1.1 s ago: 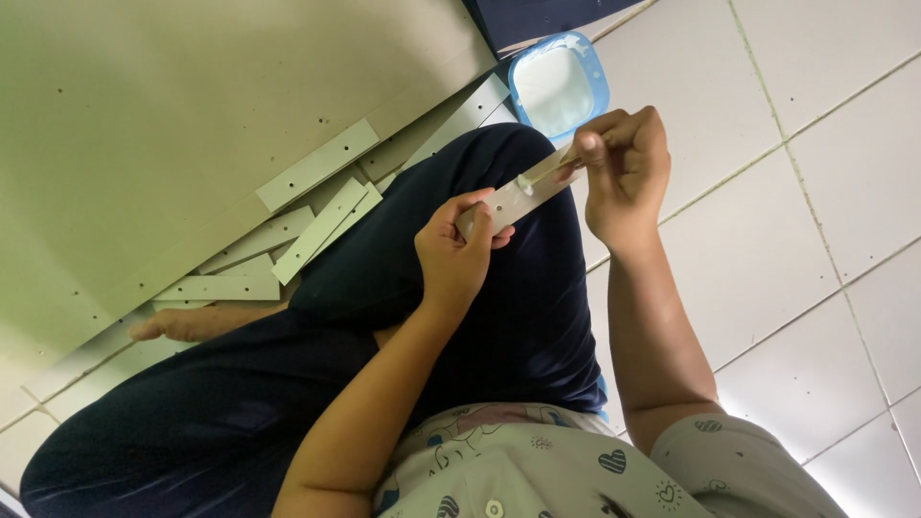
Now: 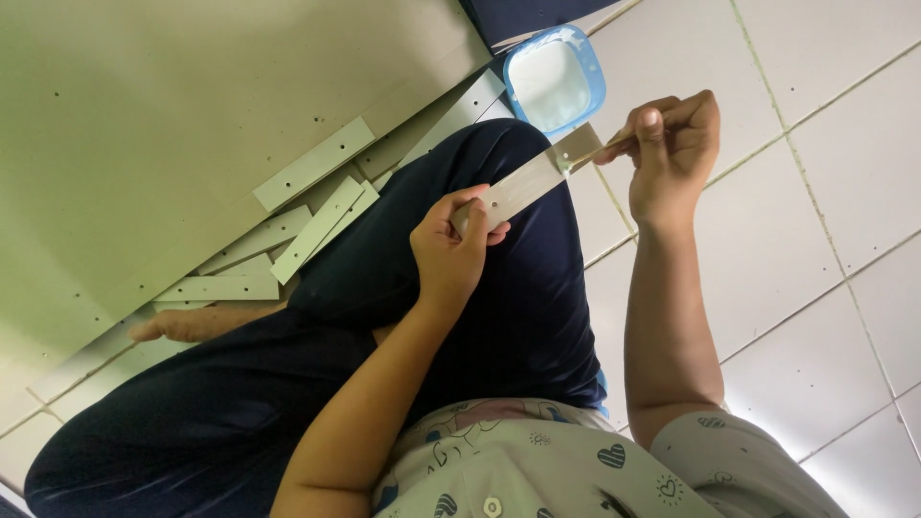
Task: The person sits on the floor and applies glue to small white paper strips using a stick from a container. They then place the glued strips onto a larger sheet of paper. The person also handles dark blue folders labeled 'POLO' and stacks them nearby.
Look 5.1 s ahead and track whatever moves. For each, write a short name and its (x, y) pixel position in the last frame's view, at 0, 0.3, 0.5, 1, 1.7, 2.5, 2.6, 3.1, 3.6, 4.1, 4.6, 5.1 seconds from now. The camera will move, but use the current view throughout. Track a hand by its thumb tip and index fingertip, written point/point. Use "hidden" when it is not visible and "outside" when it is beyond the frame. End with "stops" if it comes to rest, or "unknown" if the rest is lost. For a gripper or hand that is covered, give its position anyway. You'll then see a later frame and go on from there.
thin wooden glue applicator stick: (620, 141) (580, 159) (565, 170) (585, 164) (563, 157) (553, 176) (573, 163) (550, 184) (577, 162) (562, 159) (559, 175) (553, 190)
right hand: (651, 105)/(660, 127) (614, 125)/(617, 138) (603, 137)/(608, 148) (620, 131)/(624, 145) (593, 126)/(603, 141) (585, 141)/(591, 152) (613, 129)/(617, 141) (585, 154)/(591, 160) (615, 134)/(623, 144) (600, 128)/(612, 146) (588, 146)/(600, 160) (563, 166)/(583, 190)

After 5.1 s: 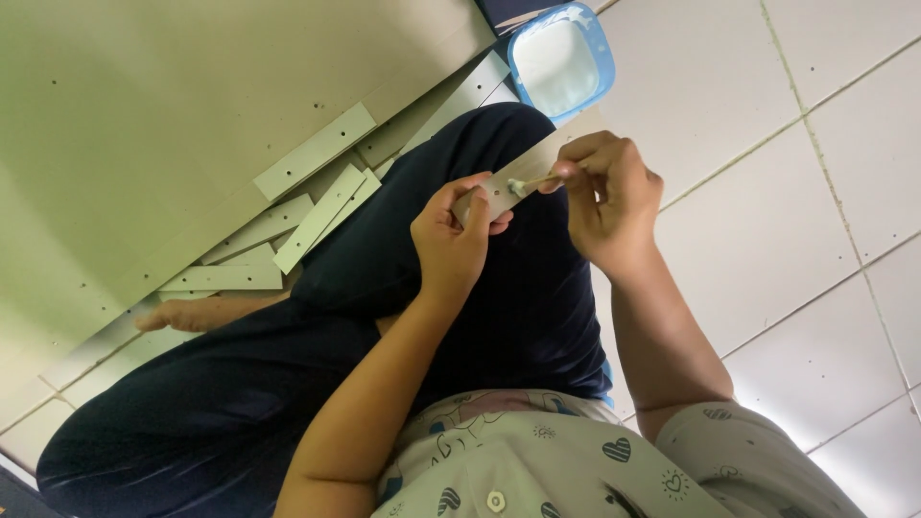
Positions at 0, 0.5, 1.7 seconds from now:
white paper strip with two holes: (531, 167) (532, 169) (537, 147)
thin wooden glue applicator stick: (558, 176) (551, 170) (645, 63)
left hand: (478, 195)/(490, 179) (478, 195)/(488, 182) (480, 174)/(489, 163)
right hand: (569, 150)/(590, 176) (561, 144)/(582, 174) (665, 52)/(674, 62)

